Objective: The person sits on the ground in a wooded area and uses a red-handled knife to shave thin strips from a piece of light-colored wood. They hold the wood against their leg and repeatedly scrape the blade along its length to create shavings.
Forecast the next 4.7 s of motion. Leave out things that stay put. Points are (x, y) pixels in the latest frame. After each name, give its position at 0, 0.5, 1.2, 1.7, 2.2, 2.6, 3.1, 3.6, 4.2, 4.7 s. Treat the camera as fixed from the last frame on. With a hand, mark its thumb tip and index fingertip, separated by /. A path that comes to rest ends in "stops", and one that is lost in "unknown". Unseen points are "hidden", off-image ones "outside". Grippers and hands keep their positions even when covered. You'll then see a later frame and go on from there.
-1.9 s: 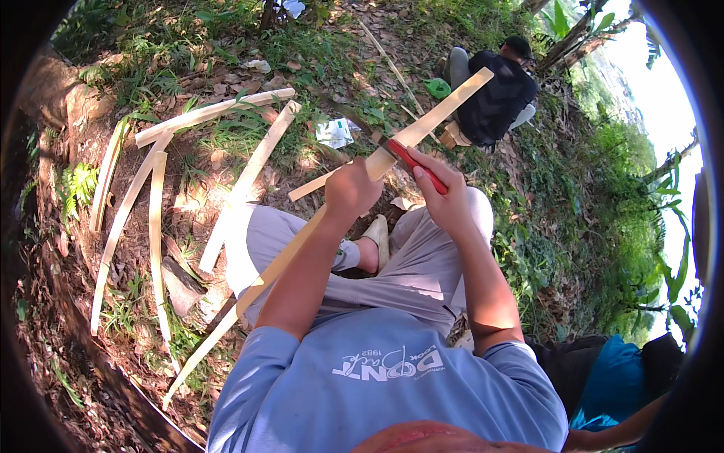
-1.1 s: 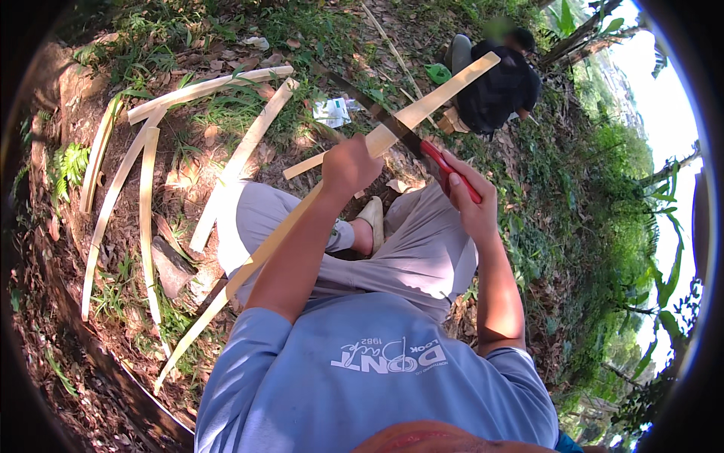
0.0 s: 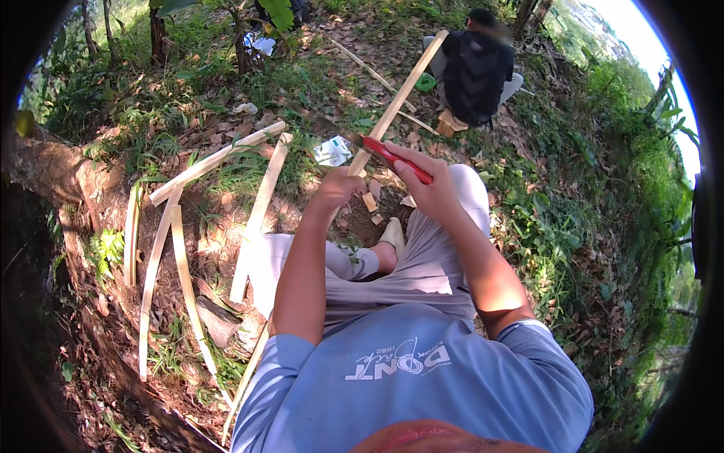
red-handled hand saw: (362, 140) (443, 207) (382, 166) (402, 176) (360, 157) (445, 207) (340, 161) (371, 199) (313, 237) (301, 241)
long pale bamboo strip: (330, 215) (328, 220) (322, 216) (320, 217) (322, 219) (328, 219) (313, 232) (299, 278) (273, 294) (270, 293)
left hand: (364, 186)/(362, 189) (357, 187)/(356, 186) (353, 186)/(340, 191) (348, 183)/(338, 187) (355, 184)/(345, 189) (358, 185)/(347, 191) (344, 199)/(340, 198) (353, 217)/(349, 215) (307, 248)/(296, 237) (300, 248)/(289, 240)
right hand: (399, 170)/(392, 150) (493, 249)/(485, 225) (432, 202)/(424, 180) (452, 212)/(444, 188) (403, 188)/(394, 164) (493, 248)/(484, 223) (393, 185)/(383, 165) (429, 230)/(420, 204) (376, 255)/(361, 234) (358, 256)/(345, 234)

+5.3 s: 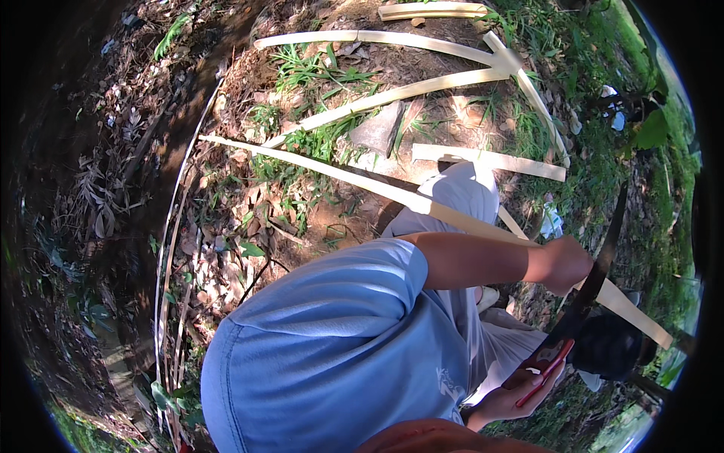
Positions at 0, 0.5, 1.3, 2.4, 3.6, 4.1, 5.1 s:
red-handled hand saw: (584, 300) (606, 320) (575, 320) (568, 350) (561, 344) (568, 275) (524, 272)
long pale bamboo strip: (464, 222) (464, 234) (501, 246) (509, 250) (499, 245) (480, 230) (430, 204)
left hand: (560, 283)/(570, 269) (585, 314)/(594, 303) (558, 289)/(565, 268) (552, 286)/(554, 269) (548, 287)/(548, 268) (529, 268)/(532, 247) (500, 249)/(505, 230)
right hand: (541, 376)/(561, 361) (549, 396)/(573, 381) (539, 391)/(555, 377) (543, 409)/(556, 397) (534, 399)/(549, 387) (548, 328)/(561, 314) (512, 342)/(527, 325)

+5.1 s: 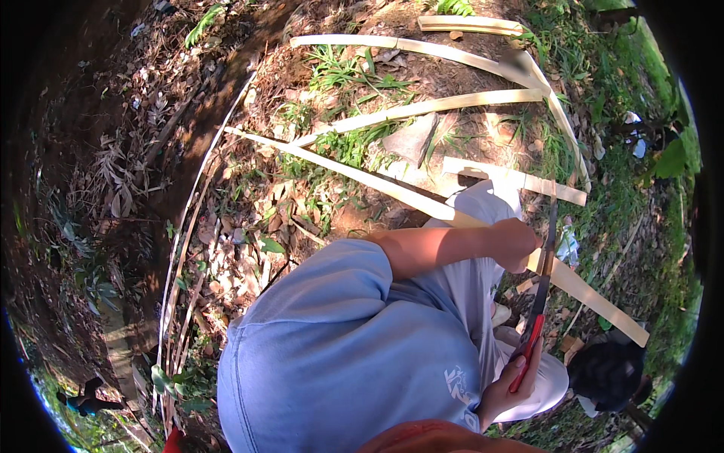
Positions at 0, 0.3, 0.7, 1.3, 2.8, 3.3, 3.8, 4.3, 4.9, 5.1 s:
red-handled hand saw: (542, 291) (607, 330) (611, 349) (576, 354) (597, 315) (549, 395) (594, 318) (545, 393) (587, 328) (551, 381)
long pale bamboo strip: (457, 217) (477, 237) (478, 252) (528, 281) (519, 277) (518, 280) (521, 276) (518, 275) (524, 272) (527, 274)
left hand: (520, 267)/(526, 249) (579, 316)/(584, 304) (590, 337)/(596, 328) (568, 330)/(574, 304) (558, 327)/(564, 300) (556, 330)/(561, 303) (557, 324)/(564, 299) (557, 328)/(560, 300) stops
right hand: (524, 359)/(539, 343) (553, 412)/(576, 399) (554, 413)/(571, 402) (535, 421)/(550, 413) (576, 349)/(590, 340) (508, 450)/(524, 442) (569, 352)/(585, 343) (500, 452)/(517, 444) (557, 367)/(574, 358) (513, 430)/(526, 422)

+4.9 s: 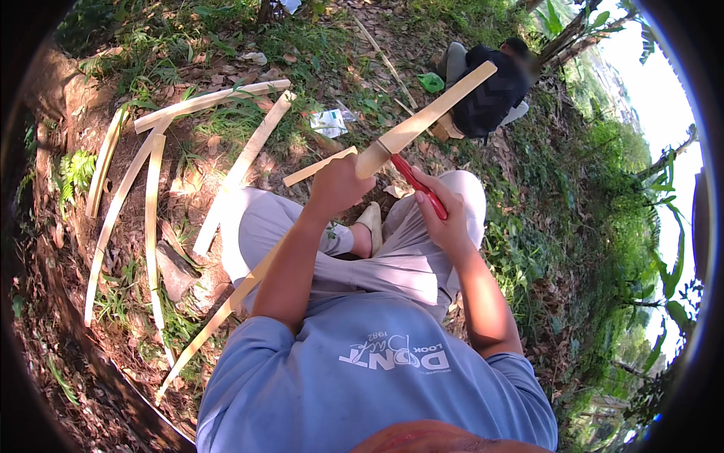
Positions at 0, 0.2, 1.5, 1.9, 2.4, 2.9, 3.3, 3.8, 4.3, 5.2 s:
red-handled hand saw: (385, 149) (438, 199) (448, 226) (356, 128) (361, 111) (357, 112) (343, 116) (347, 112) (339, 100) (337, 118)
long pale bamboo strip: (310, 208) (311, 207) (313, 203) (296, 198) (288, 209) (284, 209) (281, 208) (285, 198) (281, 199) (288, 201)
left hand: (373, 180)/(353, 170) (376, 179)/(355, 172) (354, 182)/(349, 177) (334, 165)/(338, 171) (347, 158)/(328, 151) (343, 166)/(332, 161) (340, 160)/(336, 167) (350, 140)/(336, 144) (350, 135)/(333, 145) (356, 143)/(338, 151)
right hand: (419, 194)/(416, 171) (481, 254)/(479, 235) (489, 289)/(488, 262) (396, 167)/(394, 144) (396, 146)/(394, 124) (393, 141)/(390, 123) (380, 149)/(378, 128) (384, 143)/(382, 124) (375, 129)/(371, 111) (375, 145)/(370, 126)

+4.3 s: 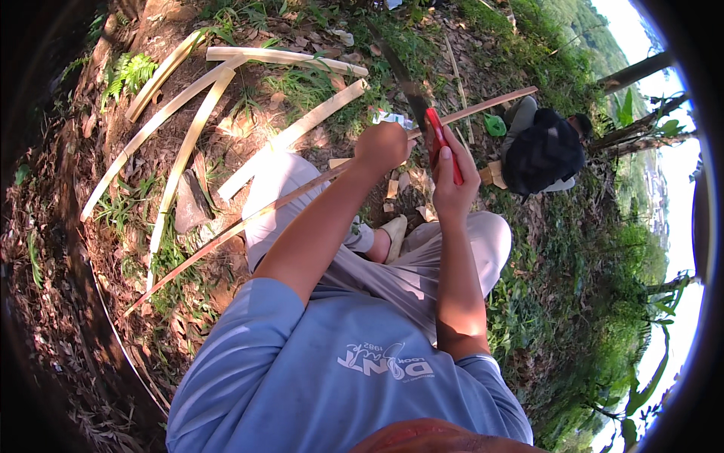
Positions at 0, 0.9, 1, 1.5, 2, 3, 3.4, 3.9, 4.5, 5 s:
red-handled hand saw: (421, 108) (413, 123) (412, 127) (418, 135) (454, 224) (415, 121) (419, 130) (449, 211) (442, 203) (444, 197)
left hand: (413, 144)/(393, 146) (415, 154)/(395, 154) (415, 156)/(394, 157) (406, 147)/(386, 149) (411, 156)/(388, 161) (402, 158)/(392, 158) (401, 163)/(393, 165) (397, 152)/(387, 154) (406, 159)/(387, 160) (403, 154)/(385, 155)
right hand: (444, 148)/(446, 130) (438, 163)/(440, 144) (435, 168)/(437, 149) (447, 185)/(447, 166) (483, 299)/(487, 278) (440, 162)/(441, 145) (439, 173)/(442, 154) (474, 284)/(475, 265) (464, 272)/(467, 250) (468, 264)/(472, 243)

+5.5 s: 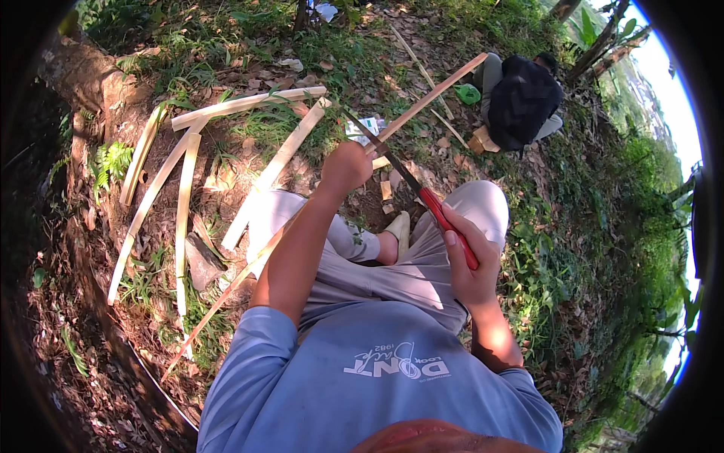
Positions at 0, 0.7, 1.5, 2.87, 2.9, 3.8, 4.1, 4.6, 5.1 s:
red-handled hand saw: (407, 176) (420, 190) (377, 143) (437, 221) (434, 217) (386, 143) (360, 141) (344, 123) (346, 130)
long pale bamboo strip: (307, 204) (311, 201) (312, 208) (321, 204) (321, 202) (314, 211) stops
left hand: (376, 158)/(364, 162) (375, 154)/(359, 163) (380, 158)/(364, 165) (377, 163)/(366, 170) (377, 163)/(365, 170) (377, 174)/(360, 169) stops
right hand: (449, 233)/(446, 209) (467, 248)/(465, 227) (413, 176)/(412, 157) (483, 285)/(480, 263) (482, 287)/(480, 265) (422, 177)/(421, 157) (394, 163)/(393, 144) (371, 137)/(370, 124) (370, 142)/(368, 128)

